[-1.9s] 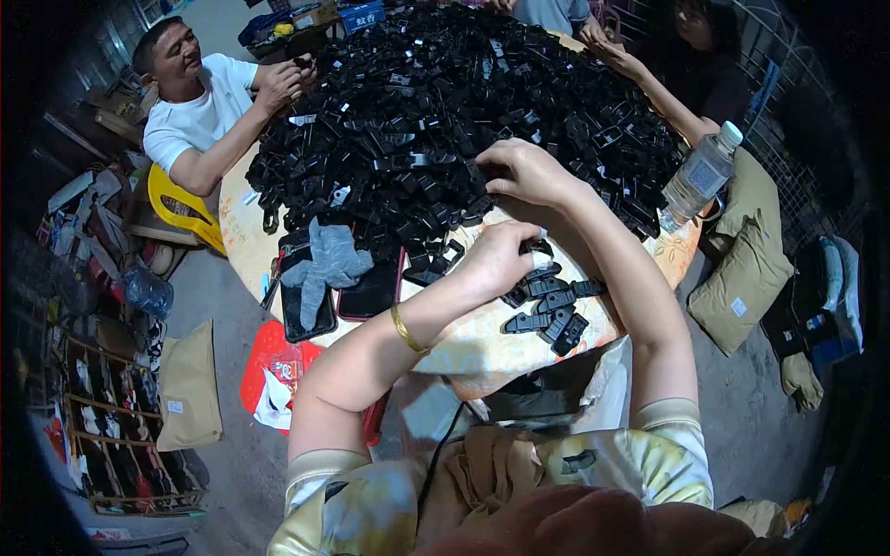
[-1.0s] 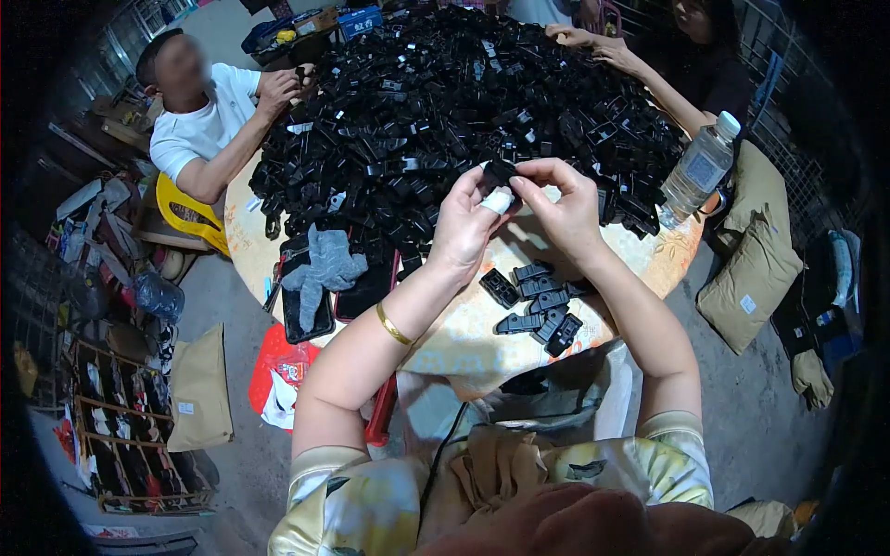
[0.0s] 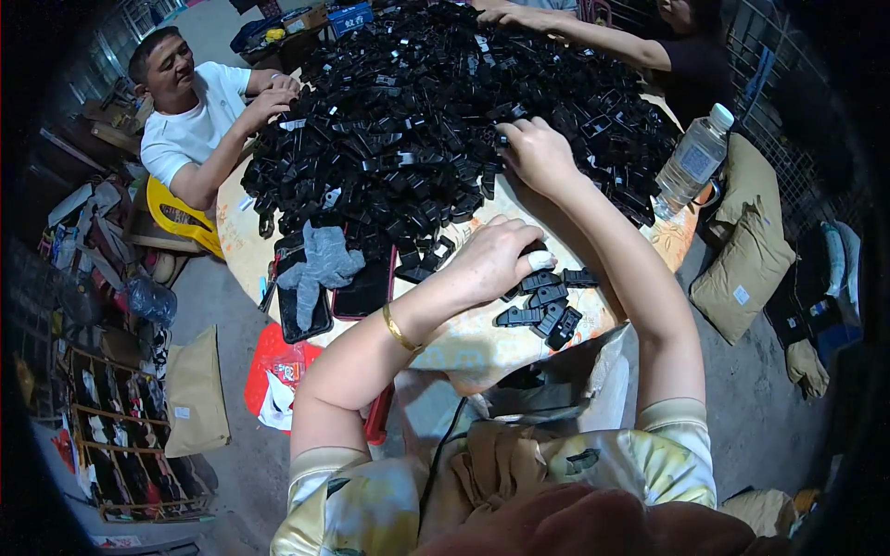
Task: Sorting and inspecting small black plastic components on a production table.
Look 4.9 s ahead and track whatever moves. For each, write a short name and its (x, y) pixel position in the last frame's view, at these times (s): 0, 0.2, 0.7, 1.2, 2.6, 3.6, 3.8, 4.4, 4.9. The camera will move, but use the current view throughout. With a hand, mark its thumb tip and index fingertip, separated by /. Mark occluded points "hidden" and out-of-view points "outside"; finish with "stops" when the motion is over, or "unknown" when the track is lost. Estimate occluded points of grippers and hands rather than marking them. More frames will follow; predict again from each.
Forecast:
black plastic buckle: (534, 250) (539, 264) (540, 269) (540, 269) (540, 269) (540, 269) (540, 269) (540, 269) hidden
black plastic buckle: hidden hidden hidden hidden hidden (507, 167) (509, 165) (488, 176) (555, 266)
left hand: (542, 257)/(537, 236) (544, 255)/(544, 244) (474, 227)/(486, 195) (485, 233)/(492, 210) (507, 212)/(531, 181) (508, 178)/(506, 160) (507, 177)/(498, 157) (500, 169)/(497, 156) (557, 271)/(557, 249)
right hand: (501, 154)/(504, 135) (477, 163)/(484, 136) (506, 178)/(520, 170) (490, 156)/(481, 141) (554, 139)/(547, 141) (527, 170)/(528, 164) (528, 167)/(532, 162) (514, 194)/(526, 175) (522, 191)/(513, 174)

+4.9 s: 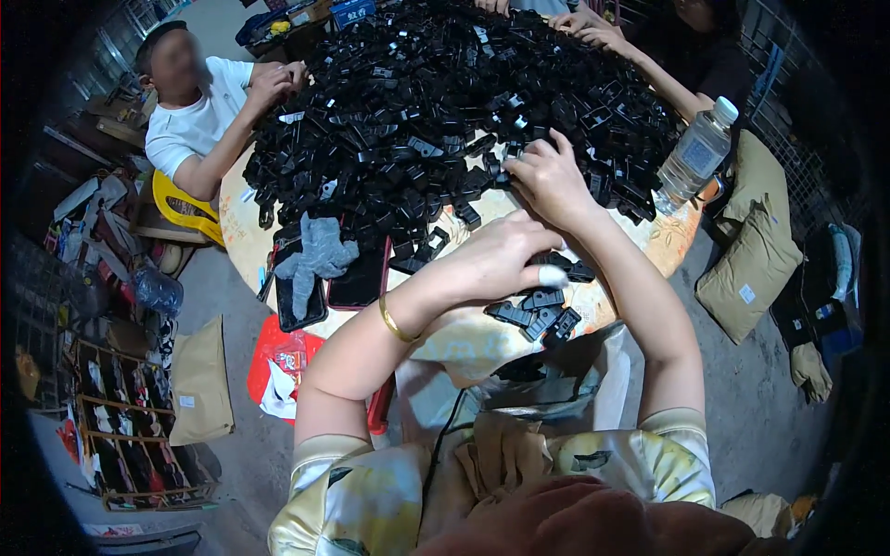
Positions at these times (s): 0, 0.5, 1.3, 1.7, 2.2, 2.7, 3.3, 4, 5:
black plastic buckle: hidden (510, 177) (486, 162) (494, 161) (494, 161) (545, 232) (577, 267) stops
black plastic buckle: hidden hidden hidden hidden hidden hidden (511, 184) (487, 164) (499, 162)
left hand: (552, 265)/(553, 243) (505, 169)/(506, 159) (471, 144)/(485, 135) (491, 160)/(494, 140) (499, 167)/(495, 140) (545, 243)/(547, 216) (505, 201)/(508, 173) (479, 164)/(492, 152) (500, 171)/(490, 148)
right hand: (520, 183)/(512, 165) (519, 141)/(509, 164) (516, 155)/(530, 142) (511, 166)/(513, 155) (504, 180)/(508, 142) (547, 165)/(549, 148) (510, 163)/(517, 170) (525, 136)/(512, 121) (514, 177)/(520, 161)

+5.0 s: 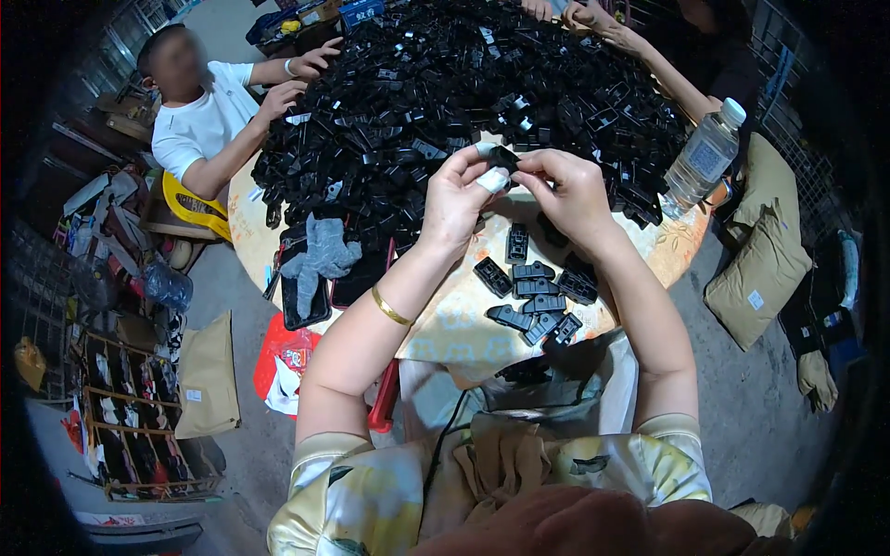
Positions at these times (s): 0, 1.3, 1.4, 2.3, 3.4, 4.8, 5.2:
small batch of black plastic buckles: (538, 295) (538, 295) (540, 300) (562, 349) hidden hidden hidden
black plastic buckle: (502, 163) (540, 221) (549, 224) hidden hidden hidden hidden
left hand: (503, 172)/(494, 148) (529, 225)/(526, 201) (535, 237)/(535, 216) (535, 363)/(580, 306) (480, 232)/(481, 216) (453, 171)/(467, 162) (478, 190)/(464, 159)
right hand: (517, 178)/(523, 162) (552, 214)/(559, 198) (556, 234)/(559, 213) (565, 358)/(584, 301) (479, 190)/(458, 171) (493, 193)/(484, 173) (500, 181)/(498, 158)

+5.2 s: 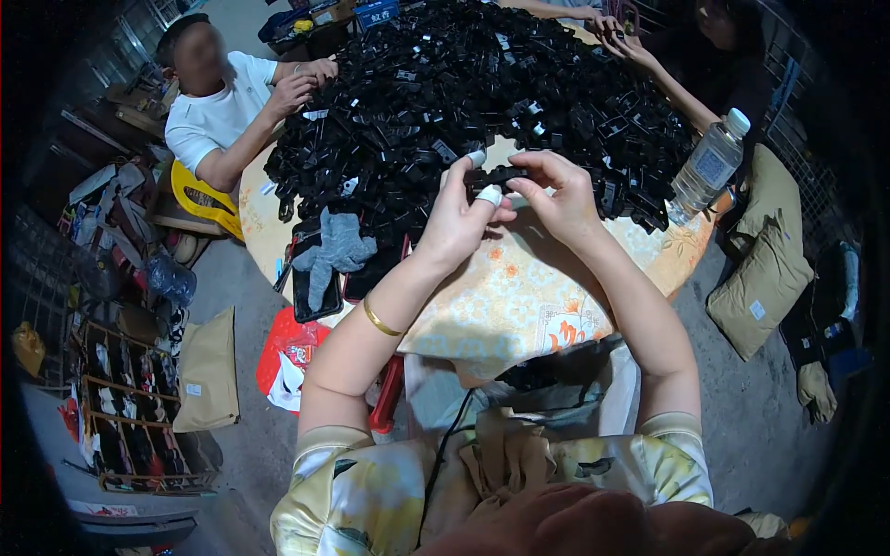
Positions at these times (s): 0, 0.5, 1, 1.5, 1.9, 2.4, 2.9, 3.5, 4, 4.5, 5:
black plastic buckle: (489, 179) (496, 190) (496, 196) (496, 195) (502, 187) (497, 192) (523, 278) (530, 263) stops
black plastic buckle: hidden hidden hidden hidden hidden hidden hidden hidden (505, 210) (490, 175) (494, 168)
left hand: (492, 192)/(478, 162) (483, 192)/(485, 160) (486, 197)/(496, 166) (484, 192)/(496, 169) (489, 177)/(504, 164) (511, 208)/(513, 180) (531, 271)/(535, 239) (492, 233)/(506, 211) (494, 228)/(503, 197) (494, 179)/(499, 164) (491, 178)/(495, 152)
right hand: (513, 183)/(512, 162) (519, 195)/(505, 173) (516, 194)/(504, 173) (518, 193)/(505, 173) (518, 188)/(509, 168) (510, 204)/(507, 168) (476, 161)/(476, 141) (526, 173)/(532, 157) (525, 151)/(519, 140) (517, 157)/(516, 148) (513, 172)/(513, 152)

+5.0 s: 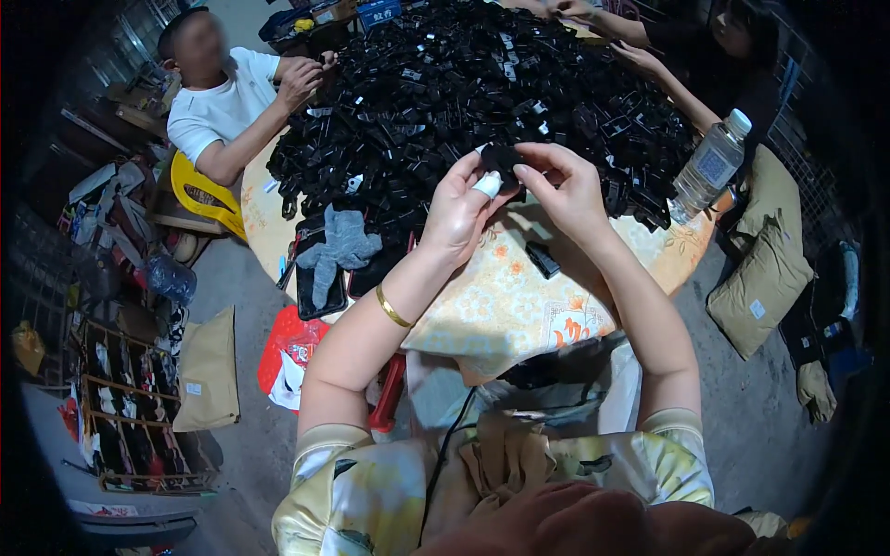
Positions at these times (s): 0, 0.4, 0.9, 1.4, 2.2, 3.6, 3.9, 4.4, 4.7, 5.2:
black plastic buckle: (501, 165) (512, 178) (507, 201) (512, 207) (510, 198) (540, 285) stops
left hand: (497, 175)/(501, 150) (487, 173)/(505, 167) (495, 181)/(516, 188) (500, 194)/(518, 200) (494, 176)/(514, 201) (539, 249)/(538, 233) (530, 247)/(524, 235) (514, 236)/(528, 209) (528, 241)/(530, 208) (557, 233)/(554, 209)
right hand: (518, 170)/(519, 150) (540, 185)/(530, 165) (532, 200)/(524, 186) (535, 209)/(518, 173) (536, 201)/(526, 154) (524, 183)/(519, 165) (514, 169)/(517, 162) (523, 160)/(535, 145) (538, 189)/(546, 186) (538, 169)/(544, 158)

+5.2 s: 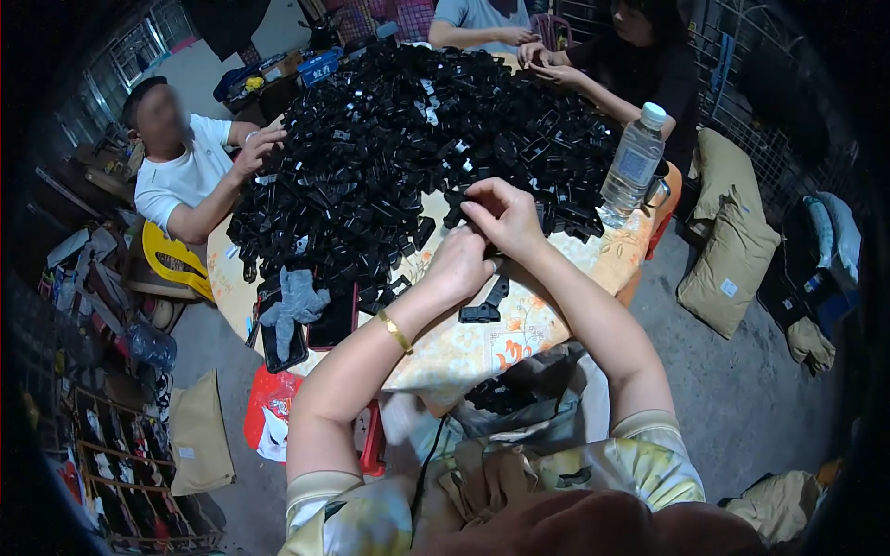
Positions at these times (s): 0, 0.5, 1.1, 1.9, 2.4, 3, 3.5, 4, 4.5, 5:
black plastic buckle: (492, 250) (439, 221) (434, 227) (488, 296) (481, 294) stops
black plastic buckle: hidden hidden hidden hidden hidden (438, 206) (433, 206) (431, 202) (417, 214) (449, 248)
left hand: (495, 262)/(490, 240) (441, 229)/(442, 211) (445, 224)/(444, 205) (490, 284)/(487, 270) (449, 248)/(441, 227) (441, 237)/(428, 199) (436, 223)/(422, 199) (436, 220)/(426, 198) (432, 218)/(429, 199) (456, 252)/(447, 234)
right hand: (465, 206)/(470, 194) (460, 224)/(455, 207) (455, 237)/(448, 207) (458, 157)/(447, 143) (455, 204)/(445, 183) (438, 216)/(432, 192) (442, 213)/(431, 191) (442, 211)/(437, 192) (442, 227)/(431, 203) (483, 277)/(493, 247)

